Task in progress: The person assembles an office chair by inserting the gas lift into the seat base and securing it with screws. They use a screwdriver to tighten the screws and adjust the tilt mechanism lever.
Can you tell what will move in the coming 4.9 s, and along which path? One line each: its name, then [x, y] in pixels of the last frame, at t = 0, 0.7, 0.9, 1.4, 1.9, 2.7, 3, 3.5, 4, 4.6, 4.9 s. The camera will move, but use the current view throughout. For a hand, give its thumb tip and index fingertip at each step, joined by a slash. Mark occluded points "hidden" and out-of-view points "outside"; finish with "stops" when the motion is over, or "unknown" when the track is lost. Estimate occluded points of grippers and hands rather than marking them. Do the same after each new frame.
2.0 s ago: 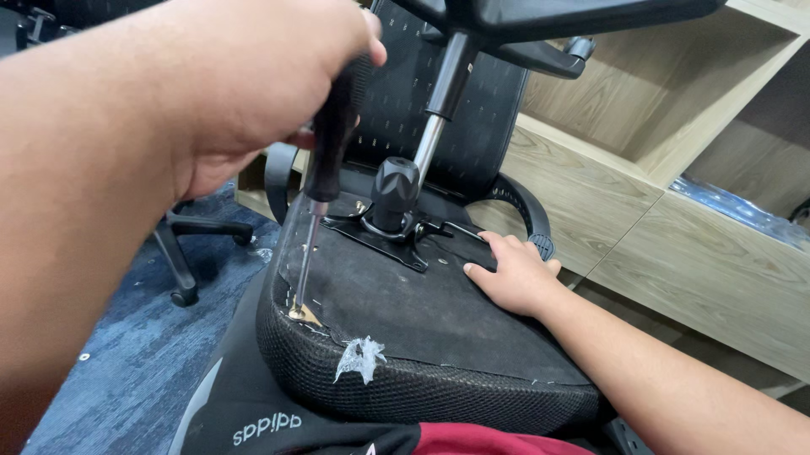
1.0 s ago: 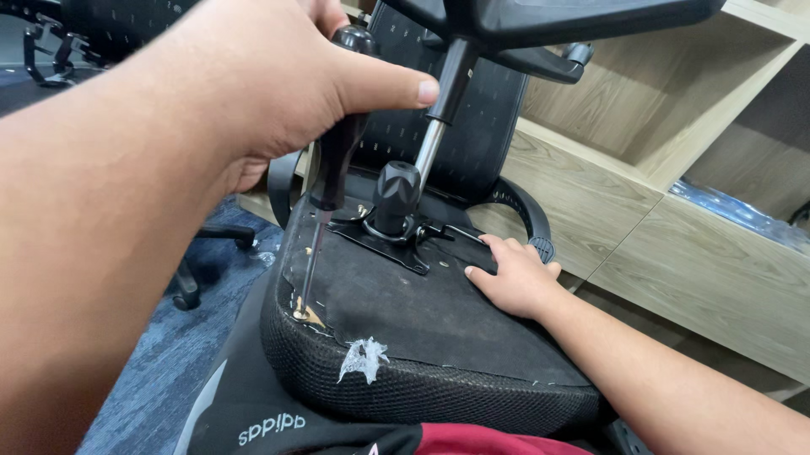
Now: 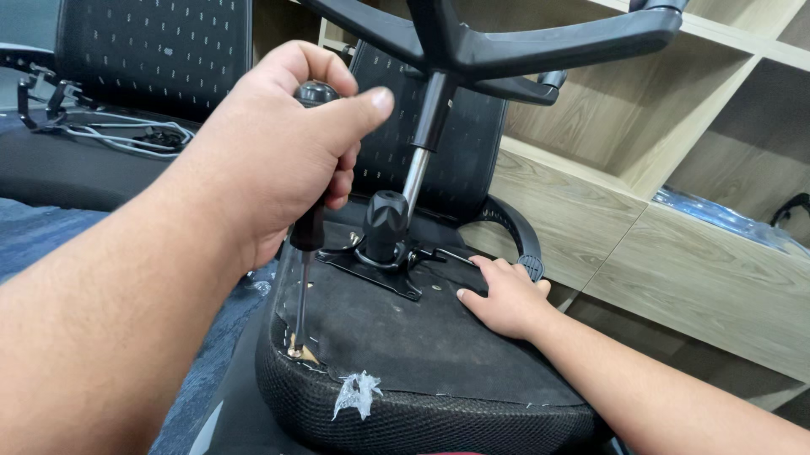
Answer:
black-handled screwdriver: [309, 227] [306, 228] [306, 224] [314, 238] [315, 239] [322, 240] [335, 230] [330, 235] [314, 236] [311, 229] [321, 221]
left hand: [385, 96]/[364, 103] [376, 117]/[360, 110] [337, 51]/[352, 112] [382, 114]/[356, 119] [378, 111]/[367, 120] [393, 128]/[363, 124] [368, 93]/[396, 150] [400, 105]/[383, 129] [394, 119]/[365, 106] [392, 123]/[371, 110] [326, 60]/[376, 111]

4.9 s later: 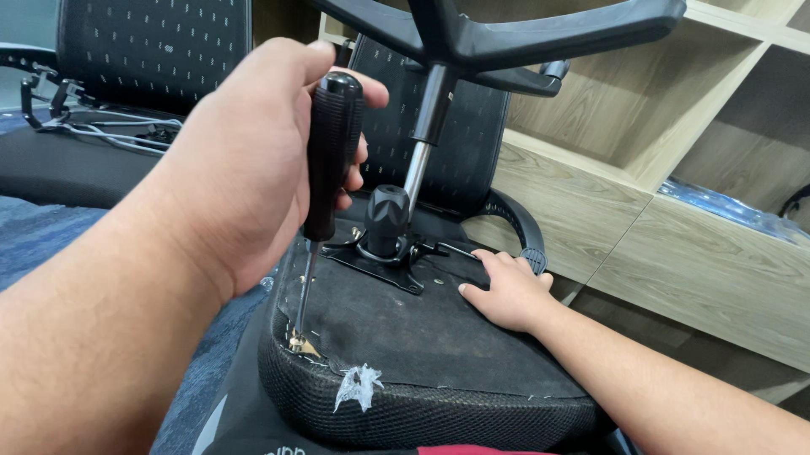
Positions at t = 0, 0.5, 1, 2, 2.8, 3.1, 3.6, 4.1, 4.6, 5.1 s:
black-handled screwdriver: [320, 215] [303, 220] [318, 217] [312, 226] [313, 221] [328, 219] [327, 217] [327, 226] [326, 223] [331, 221]
left hand: [322, 50]/[374, 102] [371, 105]/[351, 85] [380, 90]/[371, 104] [389, 94]/[345, 75] [352, 42]/[357, 88] [370, 77]/[368, 112] [345, 65]/[369, 101] [390, 96]/[350, 98] [391, 97]/[369, 102] [369, 71]/[374, 102]

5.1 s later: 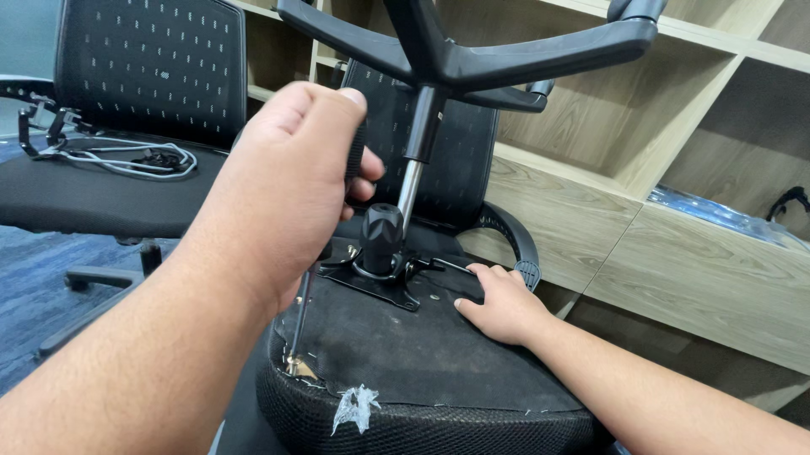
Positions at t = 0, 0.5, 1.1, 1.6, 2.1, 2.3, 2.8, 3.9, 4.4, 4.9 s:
left hand: [357, 102]/[363, 130] [368, 111]/[381, 129] [351, 91]/[376, 129] [378, 121]/[351, 119] [389, 99]/[376, 140] [401, 117]/[371, 131] [421, 144]/[389, 136] [369, 109]/[405, 126] [398, 162]/[380, 122] [376, 103]/[368, 117]

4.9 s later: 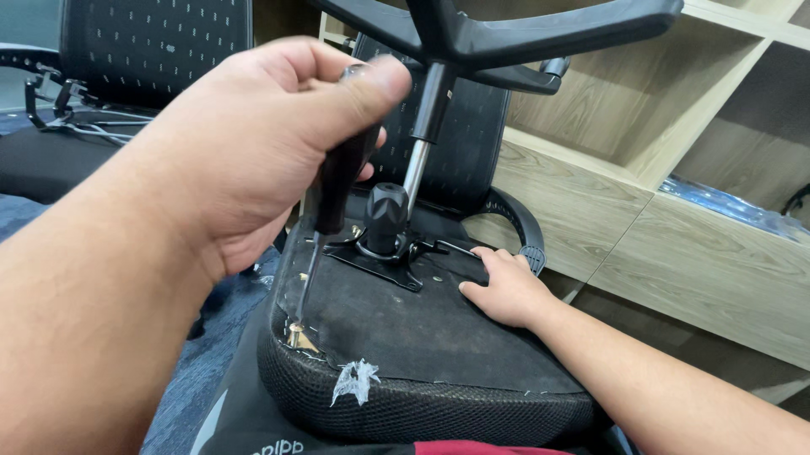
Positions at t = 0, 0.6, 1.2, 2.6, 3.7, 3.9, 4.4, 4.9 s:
black-handled screwdriver: [332, 212] [304, 92] [341, 139] [258, 282] hidden hidden [329, 223] [327, 225]
left hand: [387, 72]/[378, 88] [354, 100]/[330, 85] [382, 167]/[384, 109] [368, 280]/[353, 265] [353, 271]/[338, 244] [347, 258]/[337, 231] [318, 246]/[316, 256] [321, 246]/[330, 246]

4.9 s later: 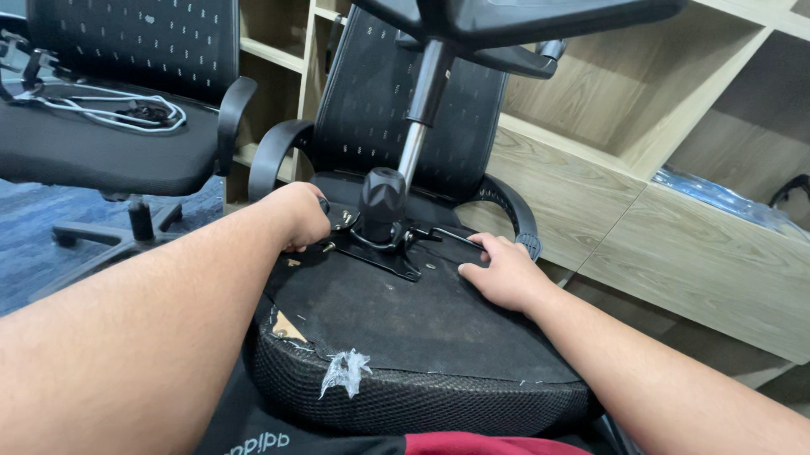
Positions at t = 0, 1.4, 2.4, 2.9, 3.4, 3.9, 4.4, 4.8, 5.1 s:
black-handled screwdriver: [319, 207] [346, 232] stops
brass screw: hidden hidden hidden hidden [464, 311] [418, 308] [431, 291] hidden hidden
left hand: [312, 229]/[322, 229] [324, 250]/[348, 225] stops
right hand: [463, 271]/[472, 238] [459, 260]/[440, 246] [444, 275]/[435, 264] [466, 283]/[462, 279] [471, 313]/[463, 306] [423, 310]/[410, 306] [446, 286]/[432, 285] [436, 293]/[423, 291] [397, 302]/[370, 284]

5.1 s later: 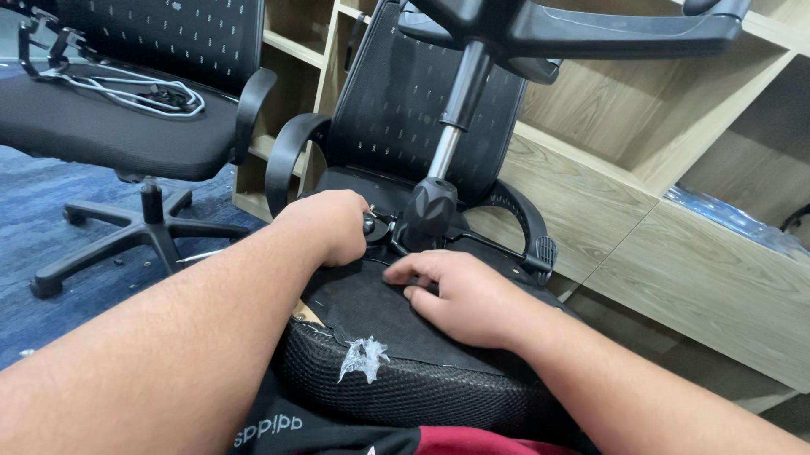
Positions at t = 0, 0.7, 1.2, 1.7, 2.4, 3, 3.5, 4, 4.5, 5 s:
black-handled screwdriver: [364, 226] [365, 224] [367, 229] [377, 235] [374, 239] [368, 230] [269, 241] stops
black chair base with gas lift and tilt mechanism: [453, 124] [453, 125] [460, 127] [466, 130] [466, 131] stops
left hand: [343, 242]/[364, 219] [344, 241]/[369, 216] [365, 253]/[382, 216] [378, 260]/[393, 228] [377, 263]/[391, 235] [358, 246]/[364, 224] [348, 243]/[348, 233] [353, 246]/[356, 226] stops
right hand: [411, 295]/[385, 275] [436, 236]/[467, 182] [434, 224]/[445, 199] [441, 234]/[452, 201] [447, 235]/[454, 204] [446, 236]/[455, 204] [448, 237]/[456, 203] [449, 236]/[454, 203] [455, 239]/[457, 209] [456, 239]/[457, 208]

